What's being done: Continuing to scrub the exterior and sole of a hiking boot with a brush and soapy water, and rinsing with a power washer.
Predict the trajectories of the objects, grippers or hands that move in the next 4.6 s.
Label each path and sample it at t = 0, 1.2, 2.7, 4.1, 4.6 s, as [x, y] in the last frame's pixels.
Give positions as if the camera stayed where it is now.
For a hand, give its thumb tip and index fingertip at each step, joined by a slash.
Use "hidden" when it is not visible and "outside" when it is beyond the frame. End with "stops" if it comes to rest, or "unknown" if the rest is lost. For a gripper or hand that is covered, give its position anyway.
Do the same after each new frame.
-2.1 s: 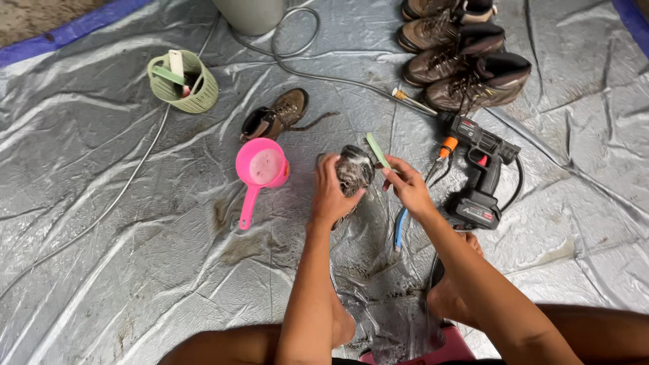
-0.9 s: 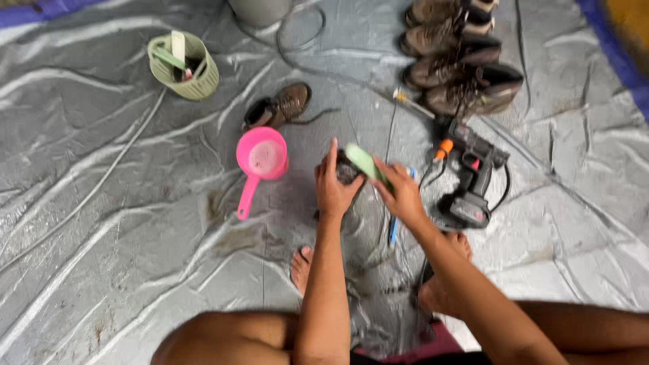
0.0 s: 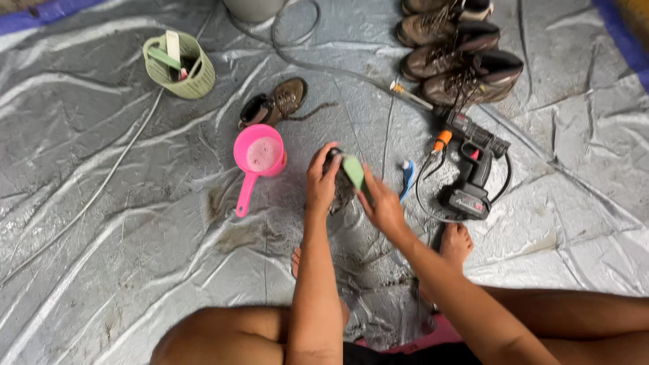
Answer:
soapy hiking boot: [340, 182] [340, 178] [343, 175] [355, 165] [307, 167]
light green scrub brush: [354, 172] [358, 162] [361, 155] [384, 143] [295, 130]
left hand: [337, 154]/[335, 141] [340, 180]/[340, 163] [342, 170]/[340, 156] [376, 204]/[332, 174] [329, 199]/[294, 180]
right hand: [355, 192]/[361, 166] [363, 173]/[361, 157] [365, 163]/[365, 153] [363, 154]/[371, 157] [302, 143]/[295, 117]

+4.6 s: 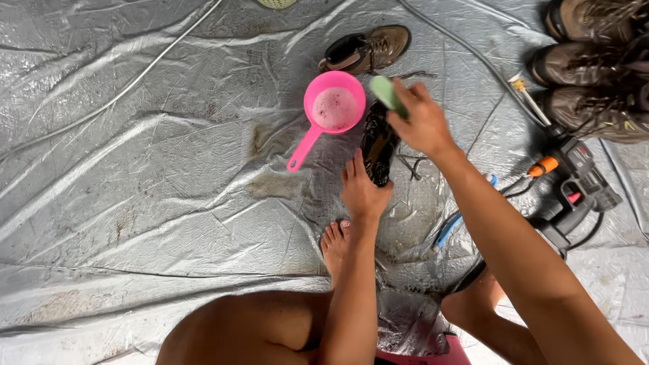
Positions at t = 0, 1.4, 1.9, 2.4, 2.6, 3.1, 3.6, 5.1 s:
soapy hiking boot: [378, 142] [450, 164] [448, 169] [417, 168] [419, 166] [428, 159] [402, 164] [405, 159]
light green scrub brush: [388, 95] [437, 164] [432, 184] [421, 158] [466, 160] [392, 153] [423, 162] [422, 176]
left hand: [388, 185]/[358, 150] [421, 196]/[411, 156] [411, 197]/[414, 159] [398, 193]/[389, 155] [401, 192]/[388, 154] [390, 186]/[386, 154] [412, 181]/[406, 143] [402, 174]/[392, 130]
right hand: [390, 115]/[395, 80] [439, 189]/[432, 170] [431, 205]/[436, 169] [423, 187]/[424, 179] [461, 169]/[471, 154] [393, 173]/[392, 154] [423, 186]/[426, 163] [423, 194]/[426, 176]

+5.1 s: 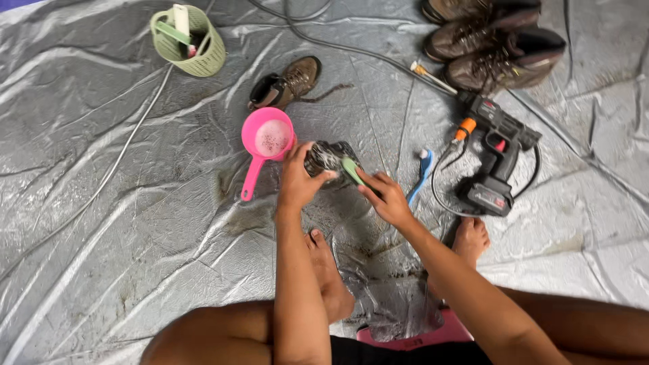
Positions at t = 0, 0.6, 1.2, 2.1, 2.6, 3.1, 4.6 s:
soapy hiking boot: [333, 162] [370, 166] [357, 171] [373, 167] [369, 167] [355, 173] [368, 166]
light green scrub brush: [354, 171] [343, 181] [354, 149] [359, 183] [360, 186] [356, 149] [342, 178]
left hand: [333, 175]/[313, 142] [350, 184]/[338, 160] [355, 194]/[338, 163] [352, 195]/[337, 161] [351, 189]/[337, 157] [354, 198]/[341, 163] [348, 192]/[337, 168]
right hand: [361, 186]/[358, 170] [354, 201]/[346, 183] [358, 166]/[355, 153] [365, 201]/[361, 182] [365, 205]/[362, 185] [359, 164]/[359, 151] [351, 196]/[348, 188]

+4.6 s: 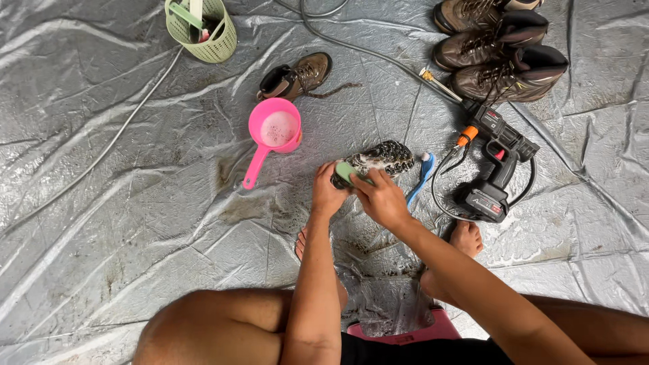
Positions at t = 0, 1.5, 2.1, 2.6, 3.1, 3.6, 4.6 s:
soapy hiking boot: [373, 163] [376, 159] [358, 167] [377, 160] [370, 166] [382, 156] [373, 185]
light green scrub brush: [348, 172] [355, 161] [356, 146] [370, 162] [390, 155] [374, 160] [365, 171]
left hand: [351, 187]/[343, 163] [358, 185]/[343, 158] [358, 189]/[343, 159] [358, 183]/[343, 154] [366, 170]/[341, 158] [363, 186]/[354, 154] [365, 210]/[359, 185]
right hand: [355, 190]/[353, 183] [363, 173]/[361, 164] [360, 158]/[359, 149] [371, 178]/[373, 172] [388, 171]/[390, 156] [379, 178]/[378, 163] [377, 179]/[373, 176]

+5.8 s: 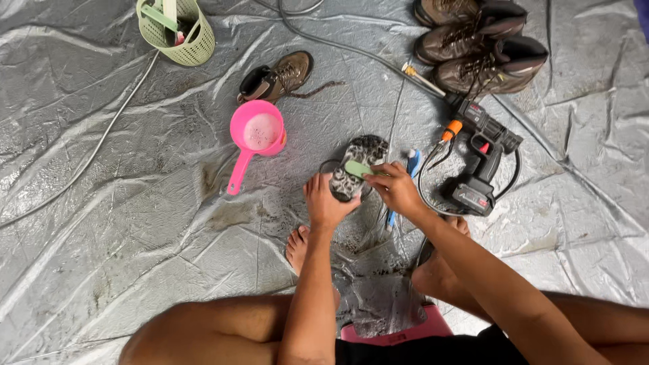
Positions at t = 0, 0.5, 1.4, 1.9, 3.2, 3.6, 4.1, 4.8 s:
light green scrub brush: [359, 169] [355, 182] [356, 167] [336, 169] [365, 178] [348, 173] [367, 154] [368, 145]
left hand: [357, 198]/[333, 177] [356, 197]/[334, 171] [352, 187]/[325, 157] [349, 187]/[315, 153] [360, 191]/[336, 167] [358, 194]/[338, 176] [363, 193]/[332, 162] [356, 161]/[326, 145]
right hand: [369, 182]/[364, 180] [371, 193]/[364, 188] [374, 178]/[365, 177] [352, 186]/[344, 179] [380, 190]/[372, 187] [363, 186]/[356, 183] [378, 166]/[372, 162] [376, 156]/[376, 149]

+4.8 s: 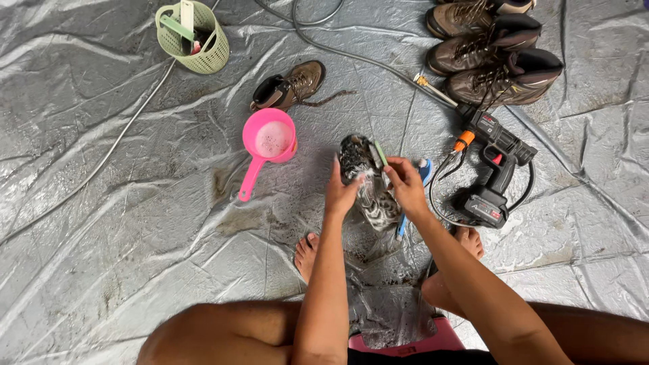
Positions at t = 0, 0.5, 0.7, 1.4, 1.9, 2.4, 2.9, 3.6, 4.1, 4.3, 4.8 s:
soapy hiking boot: [369, 185] [361, 170] [357, 167] [370, 179] [376, 182] [381, 188] [381, 188] [372, 198] [372, 201] [375, 199] [368, 188]
light green scrub brush: [379, 154] [360, 181] [376, 156] [371, 151] [380, 147] [376, 139] [366, 164] [359, 197] [354, 197] [369, 181] [368, 180]
left hand: [367, 170]/[337, 153] [348, 168]/[330, 135] [353, 162]/[333, 132] [359, 172]/[344, 135] [367, 177]/[352, 140] [374, 179]/[358, 146] [371, 181]/[359, 146] [362, 161]/[361, 152] [359, 156]/[358, 148] [357, 159]/[358, 151] [355, 148]/[358, 141]
right hand: [387, 165]/[387, 158] [362, 201]/[364, 184] [377, 173]/[380, 155] [376, 177]/[368, 164] [386, 164]/[384, 151] [389, 157]/[383, 150] [393, 173]/[374, 168] [395, 195]/[370, 197] [375, 194]/[351, 196] [392, 180]/[368, 180] [397, 180]/[376, 179]

